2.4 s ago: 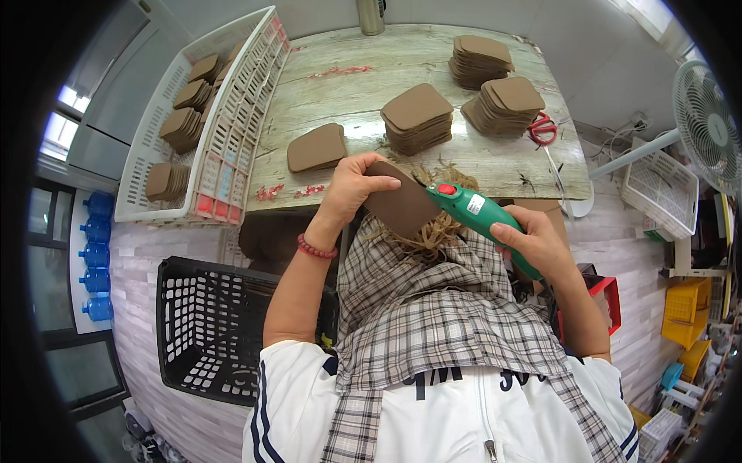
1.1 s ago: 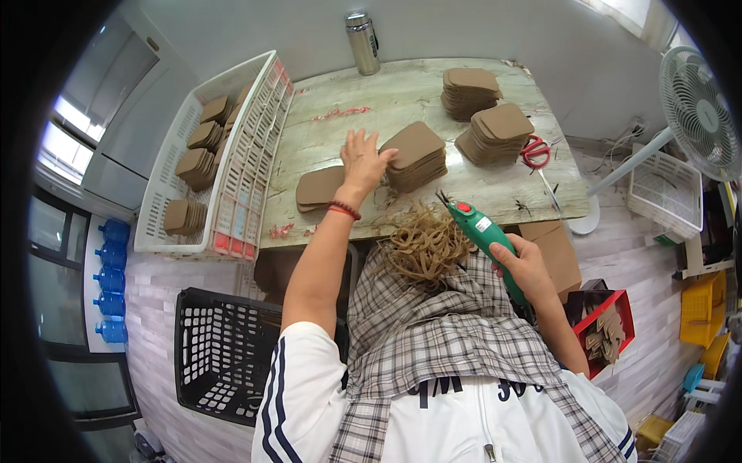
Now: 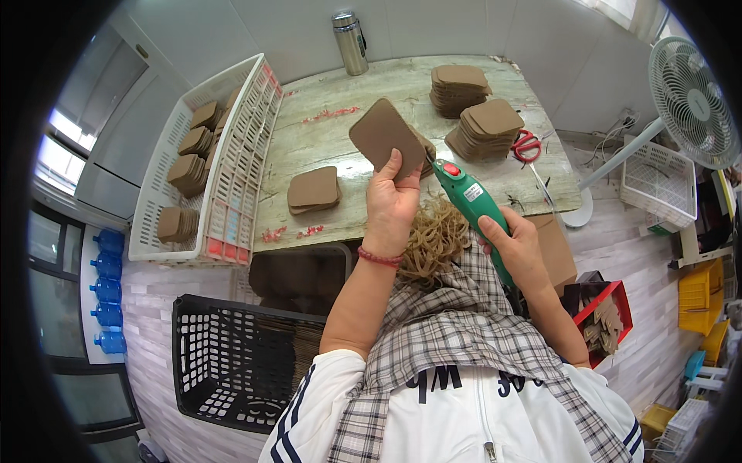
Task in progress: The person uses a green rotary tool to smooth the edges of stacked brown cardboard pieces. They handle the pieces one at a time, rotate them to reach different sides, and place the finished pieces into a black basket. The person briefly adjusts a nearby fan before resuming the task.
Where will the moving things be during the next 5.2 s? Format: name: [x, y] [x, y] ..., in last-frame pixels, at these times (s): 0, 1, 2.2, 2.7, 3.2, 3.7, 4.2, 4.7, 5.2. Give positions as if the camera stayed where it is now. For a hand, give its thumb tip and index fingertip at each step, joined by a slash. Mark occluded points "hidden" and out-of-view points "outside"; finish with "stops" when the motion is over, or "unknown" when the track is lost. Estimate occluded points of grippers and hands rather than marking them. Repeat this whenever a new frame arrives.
green electric cutter: [478, 208] [497, 208] [486, 236] [475, 237] [473, 224] [485, 231] [490, 228] [485, 206] [489, 193]
brown cardboard piece: [386, 138] [408, 175] [392, 213] [410, 235] [342, 196] [320, 183] stops
brown cardboard piece: hidden [397, 145] [397, 145] [397, 145] [397, 145] [397, 145] [402, 143] [393, 128] [422, 144]
left hand: [392, 151]/[389, 139] [405, 191]/[402, 172] [379, 202]/[376, 192] [405, 222]/[406, 212] [331, 186]/[328, 174] [323, 164]/[301, 149] [389, 159]/[373, 149] [391, 146]/[385, 134] [423, 163]/[413, 146]
right hand: [482, 220]/[479, 219] [507, 218]/[500, 220] [496, 243]/[491, 243] [484, 245]/[480, 247] [480, 233]/[478, 237] [492, 239]/[490, 243] [494, 236]/[491, 241] [488, 217]/[484, 219] [493, 205]/[488, 209]

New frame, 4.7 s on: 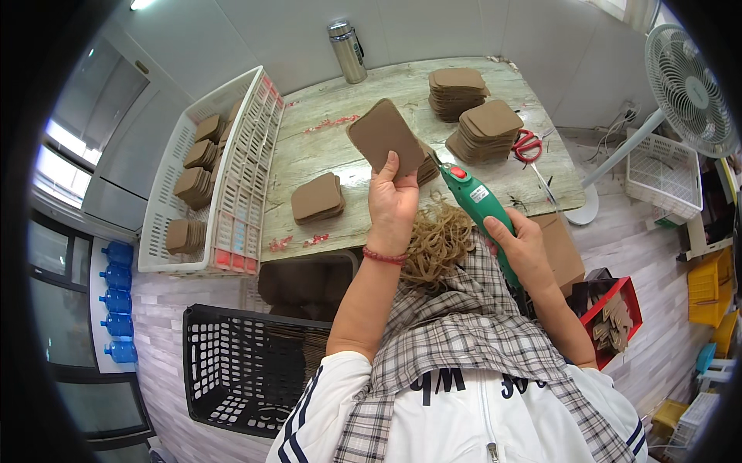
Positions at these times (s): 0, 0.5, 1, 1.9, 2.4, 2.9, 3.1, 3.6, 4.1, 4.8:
green electric cutter: [485, 208] [488, 196] [503, 203] [497, 216] [497, 228] [489, 238] [484, 236] [482, 223] [490, 233] [490, 216]
brown cardboard piece: [386, 138] [417, 151] [422, 171] [436, 209] [407, 210] [418, 232] [422, 239] [313, 192] stops
left hand: [390, 153]/[383, 141] [422, 168]/[412, 152] [414, 184]/[409, 167] [425, 219]/[428, 198] [396, 197]/[393, 187] [414, 219]/[413, 207] [419, 229]/[424, 203] [301, 186]/[292, 175] [384, 160]/[368, 143] [395, 158]/[387, 143]
right hand: [488, 220]/[485, 222] [492, 208]/[488, 212] [512, 214]/[507, 219] [506, 231]/[502, 227] [510, 237]/[503, 239] [499, 247]/[498, 247] [493, 245]/[491, 247] [490, 231]/[485, 233] [495, 242]/[493, 244] [494, 227]/[492, 229]

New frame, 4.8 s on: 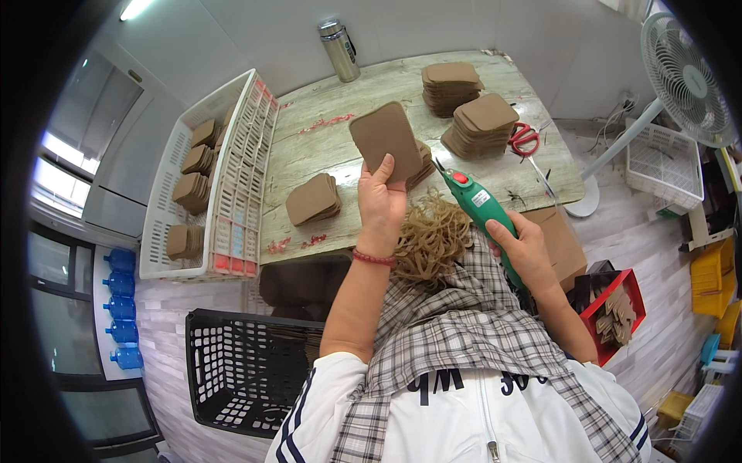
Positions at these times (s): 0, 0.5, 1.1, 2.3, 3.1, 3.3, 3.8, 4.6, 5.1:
green electric cutter: [486, 212] [483, 204] [497, 196] [486, 230] [462, 227] [469, 217] [489, 229] [485, 217] [476, 207]
brown cardboard piece: [386, 141] [397, 147] [414, 174] [394, 215] [413, 243] [372, 220] [311, 197] stops
left hand: [388, 157]/[380, 142] [402, 160]/[391, 147] [413, 185]/[408, 167] [385, 203]/[380, 196] [411, 226]/[412, 211] [363, 210]/[361, 189] [298, 190]/[279, 183] [383, 158]/[372, 155] [391, 155]/[386, 144]
right hand: [490, 223]/[488, 226] [487, 217]/[484, 217] [506, 208]/[502, 213] [498, 237]/[494, 241] [469, 234]/[471, 238] [475, 225]/[475, 229] [497, 237]/[495, 240] [490, 226]/[487, 230] [479, 218]/[477, 219]

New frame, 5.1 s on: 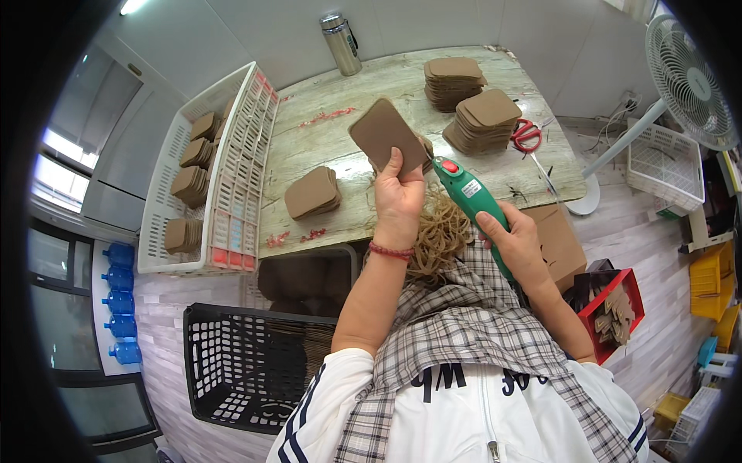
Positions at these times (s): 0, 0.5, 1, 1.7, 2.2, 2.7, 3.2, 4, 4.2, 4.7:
green electric cutter: [478, 203] [490, 182] [500, 212] [490, 218] [485, 228] [471, 224] [474, 217] [494, 227] [493, 225] [485, 203]
brown cardboard piece: [387, 138] [421, 159] [413, 177] [407, 205] [402, 215] [415, 233] [340, 197] [307, 190] stops
brown cardboard piece: hidden [391, 150] [391, 150] [391, 150] [391, 150] [391, 150] [391, 150] [404, 148] [405, 148] [386, 134]
left hand: [393, 149]/[387, 138] [429, 173]/[420, 154] [404, 190]/[403, 167] [397, 207]/[396, 190] [394, 199]/[394, 192] [412, 217]/[414, 205] [327, 185]/[324, 178] [393, 159]/[374, 147] [396, 161]/[379, 152] [390, 146]/[381, 135]
right hand: [481, 214]/[479, 215] [495, 195]/[490, 199] [510, 224]/[506, 219] [502, 225]/[496, 227] [495, 235]/[493, 238] [478, 233]/[479, 234] [483, 225]/[483, 230] [499, 236]/[498, 239] [499, 234]/[498, 238] [488, 216]/[485, 215]

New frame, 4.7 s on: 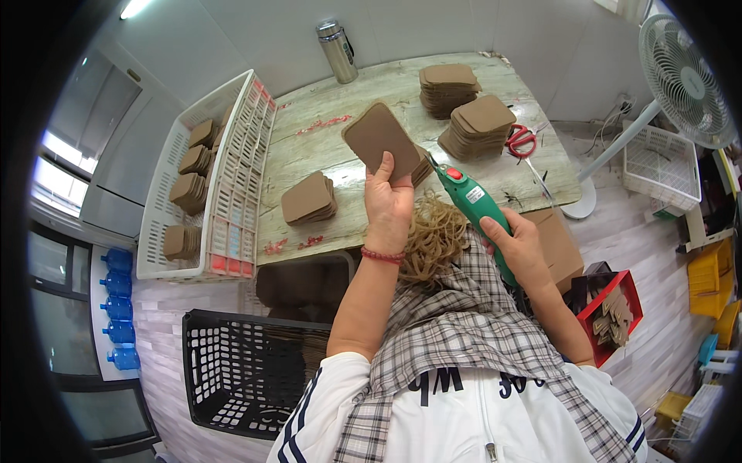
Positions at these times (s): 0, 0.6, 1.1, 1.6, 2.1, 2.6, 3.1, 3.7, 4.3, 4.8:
green electric cutter: [480, 208] [488, 191] [497, 210] [486, 218] [482, 231] [473, 237] [458, 224] [483, 225] [482, 213] [479, 203]
brown cardboard piece: [381, 141] [417, 159] [408, 181] [419, 212] [388, 218] [402, 239] [350, 211] [305, 194] stops
brown cardboard piece: hidden [394, 161] [394, 161] [394, 161] [394, 161] [394, 161] [394, 161] [394, 161] [383, 144] [400, 149]
left hand: [386, 153]/[377, 143] [420, 173]/[411, 156] [402, 193]/[400, 174] [408, 221]/[411, 198] [380, 205]/[375, 197] [399, 223]/[398, 212] [343, 200]/[339, 180] [391, 169]/[371, 153] [388, 157]/[378, 147] [405, 160]/[396, 147]
right hand: [483, 221]/[481, 221] [491, 203]/[488, 206] [508, 220]/[505, 220] [495, 231]/[495, 230] [492, 238]/[488, 239] [478, 244]/[478, 246] [466, 231]/[463, 235] [488, 231]/[486, 238] [486, 223]/[483, 227] [483, 214]/[480, 218]

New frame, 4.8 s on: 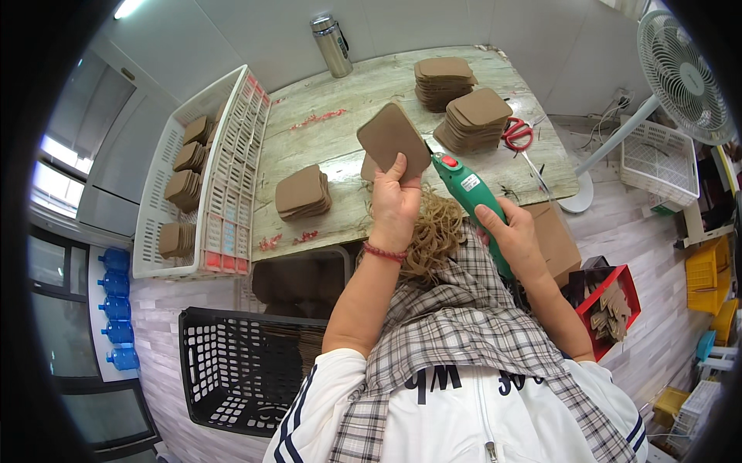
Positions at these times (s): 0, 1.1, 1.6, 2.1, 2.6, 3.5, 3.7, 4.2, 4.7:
green electric cutter: [475, 197] [486, 211] [483, 213] [476, 226] [457, 225] [481, 218] [482, 215] [481, 206] [485, 190]
brown cardboard piece: [394, 142] [410, 192] [397, 204] [394, 219] [407, 239] [297, 188] stops
brown cardboard piece: hidden [385, 157] [385, 157] [385, 157] [385, 157] [387, 157] [389, 153] [392, 144] [419, 162]
left hand: [400, 154]/[390, 141] [399, 203]/[402, 179] [388, 202]/[383, 188] [389, 205]/[386, 195] [406, 226]/[409, 196] [385, 166]/[366, 161] [386, 160]/[374, 157] [399, 156]/[387, 142] [426, 177]/[415, 159]
right hand: [479, 208]/[476, 211] [495, 222]/[495, 223] [493, 220]/[488, 224] [485, 234]/[484, 238] [465, 233]/[466, 237] [487, 224]/[484, 230] [487, 222]/[484, 229] [485, 217]/[480, 220] [489, 203]/[485, 207]

